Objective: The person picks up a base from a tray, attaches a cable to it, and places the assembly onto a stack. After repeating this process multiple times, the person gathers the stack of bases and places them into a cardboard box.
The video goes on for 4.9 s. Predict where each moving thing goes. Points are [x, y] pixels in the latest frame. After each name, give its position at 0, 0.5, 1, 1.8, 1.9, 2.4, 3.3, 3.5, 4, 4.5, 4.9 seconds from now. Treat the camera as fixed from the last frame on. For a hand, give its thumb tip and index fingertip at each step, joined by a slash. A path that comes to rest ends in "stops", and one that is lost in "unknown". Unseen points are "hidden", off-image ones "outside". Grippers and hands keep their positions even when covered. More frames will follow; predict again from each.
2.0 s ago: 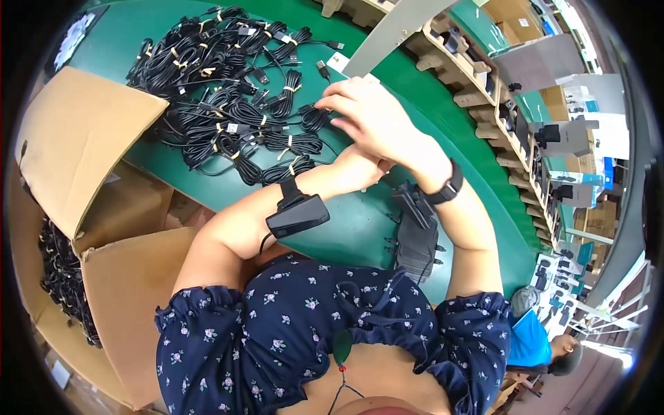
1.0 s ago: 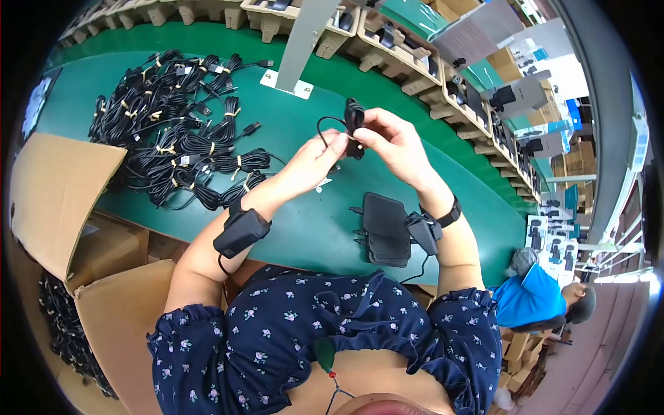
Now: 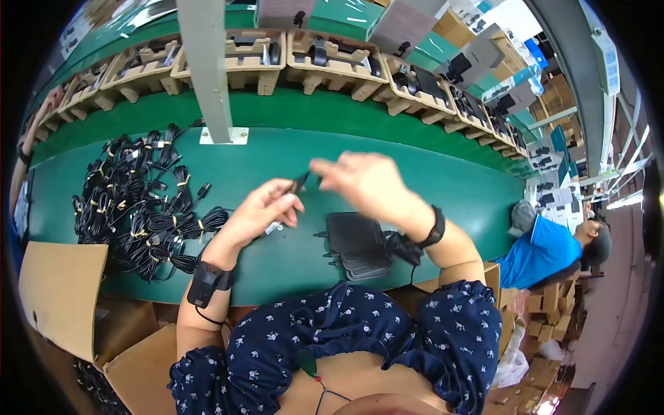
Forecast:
coiled black USB cable: [305, 179] [427, 77] [412, 80] hidden hidden hidden hidden hidden hidden hidden hidden
flat black square base: [352, 232] [352, 232] [352, 232] [352, 232] [352, 232] [352, 232] [333, 216] [319, 195] [416, 58] [402, 64] hidden
left hand: [294, 197]/[302, 195] [288, 202]/[294, 198] [288, 208]/[293, 202] [284, 205]/[290, 200] [284, 205]/[290, 200] [279, 196]/[285, 192] [310, 216]/[304, 190] [301, 208]/[300, 206] [292, 203]/[295, 197] [293, 206]/[297, 200] [305, 199]/[306, 195]
right hand: [332, 183]/[325, 164] [428, 61]/[431, 61] [419, 71]/[421, 73] [401, 68]/[410, 70] [403, 69]/[410, 70] [401, 102]/[408, 91] [340, 218]/[344, 196] [331, 197]/[334, 183] [437, 43]/[436, 38] [403, 61]/[403, 48] [338, 79]/[334, 70]

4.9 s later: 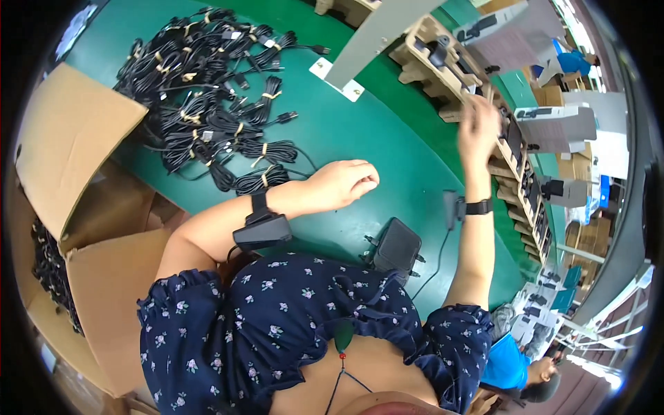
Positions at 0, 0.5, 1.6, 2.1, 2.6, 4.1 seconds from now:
coiled black USB cable: [271, 95] [268, 115] [390, 147] [382, 179] [532, 139] [511, 133]
coiled black USB cable: [239, 131] [239, 131] [239, 131] [239, 131] [305, 114] [289, 123]
left hand: [376, 185]/[377, 182] [366, 198]/[370, 196] [377, 139]/[396, 139] [385, 172]/[380, 185] [303, 122]/[309, 93] [288, 123]/[286, 112]
right hand: [469, 106]/[471, 96] [292, 121]/[278, 103] [387, 159]/[392, 149] [383, 185]/[382, 153] [531, 139]/[537, 136] [507, 134]/[511, 137]

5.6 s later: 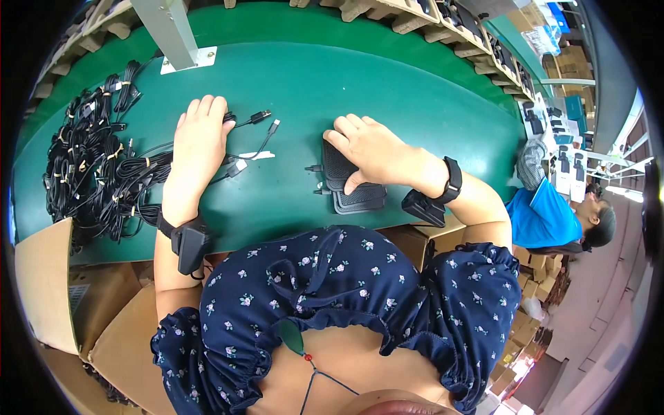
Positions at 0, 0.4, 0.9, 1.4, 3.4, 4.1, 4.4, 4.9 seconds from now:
coiled black USB cable: [225, 120] [223, 114] [229, 120] [227, 120] [225, 104] [251, 117] outside outside
flat black square base: [348, 161] [358, 48] outside [415, 2] [425, 2] [425, 2] hidden hidden
left hand: [229, 124]/[223, 111] [226, 119]/[219, 108] [235, 125]/[227, 117] [231, 129]/[224, 114] [228, 73]/[255, 74] [257, 106]/[256, 97] [244, 106]/[241, 96] unknown
right hand: [356, 185]/[334, 137] [374, 36]/[377, 23] outside [426, 11]/[435, 3] [264, 116]/[251, 87] [278, 112]/[258, 87] outside outside

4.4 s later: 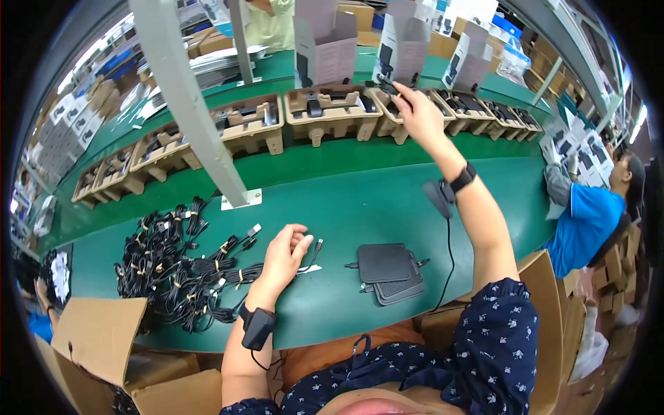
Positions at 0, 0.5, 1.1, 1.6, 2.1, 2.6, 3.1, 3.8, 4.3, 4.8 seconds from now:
coiled black USB cable: [389, 88] [395, 108] hidden hidden hidden hidden hidden hidden hidden hidden
coiled black USB cable: [243, 275] [243, 275] [243, 275] [243, 275] [243, 275] [243, 275] [243, 275] [243, 275] [275, 269] [275, 252]
flat black square base: [384, 262] [384, 262] [384, 262] [384, 262] [384, 262] [384, 262] [364, 247] [339, 229] [378, 98] [375, 95]
right hand: [393, 101]/[392, 87] [396, 99]/[401, 97] [383, 100]/[388, 101] [391, 102]/[394, 102] [393, 103]/[398, 99] [372, 136]/[373, 122] [367, 269]/[352, 236] [333, 232]/[326, 229] [386, 92]/[388, 79] [381, 83]/[380, 72]

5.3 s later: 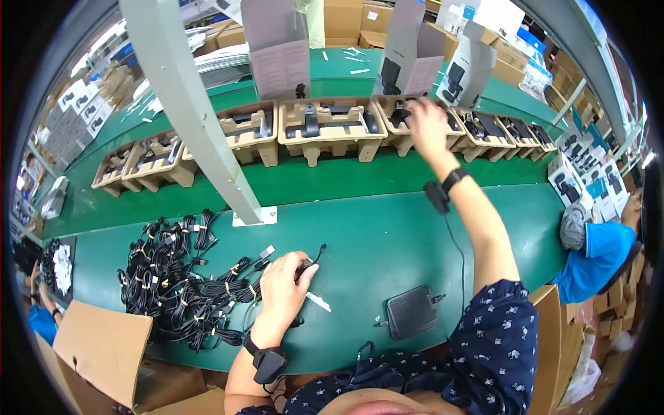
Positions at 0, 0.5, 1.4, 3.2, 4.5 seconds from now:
coiled black USB cable: [302, 270] [303, 250] [259, 239] [245, 278] [245, 278]
coiled black USB cable: [269, 324] [269, 324] hidden [289, 284] [416, 106]
left hand: [314, 268]/[305, 261] [298, 242]/[304, 243] [272, 233]/[256, 221] [326, 284]/[330, 270] [279, 260]/[280, 256]
right hand: [411, 121]/[410, 104] [313, 257]/[299, 236] [322, 287]/[308, 262] [307, 289]/[276, 274] [421, 92]/[429, 92]

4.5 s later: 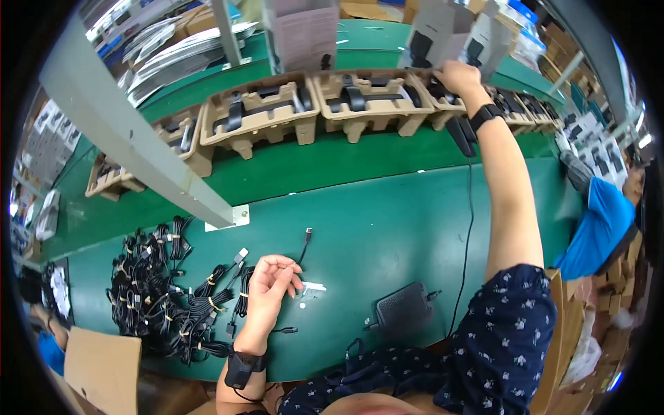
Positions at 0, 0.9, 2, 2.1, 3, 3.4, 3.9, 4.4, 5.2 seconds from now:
coiled black USB cable: [246, 292] [246, 292] [256, 271] [257, 270] [321, 290] [306, 276] [309, 261] [295, 261] [313, 290]
flat black square base: [403, 309] [403, 309] [403, 309] [420, 311] [410, 201] [432, 71] [412, 83] [396, 94] [396, 94]
left hand: [291, 267]/[291, 262] [321, 260]/[323, 253] [258, 271]/[247, 254] [260, 270]/[250, 256] [327, 303]/[307, 280] [311, 285]/[302, 268] [306, 274]/[308, 252] [308, 263]/[275, 242] [322, 256]/[326, 253]
right hand: [440, 73]/[447, 73] [438, 83]/[443, 83] [451, 309]/[417, 266] [444, 319]/[414, 279] [430, 184]/[426, 171] [442, 75]/[442, 73] [421, 98]/[421, 87] [324, 256]/[315, 238] [337, 286]/[317, 268]

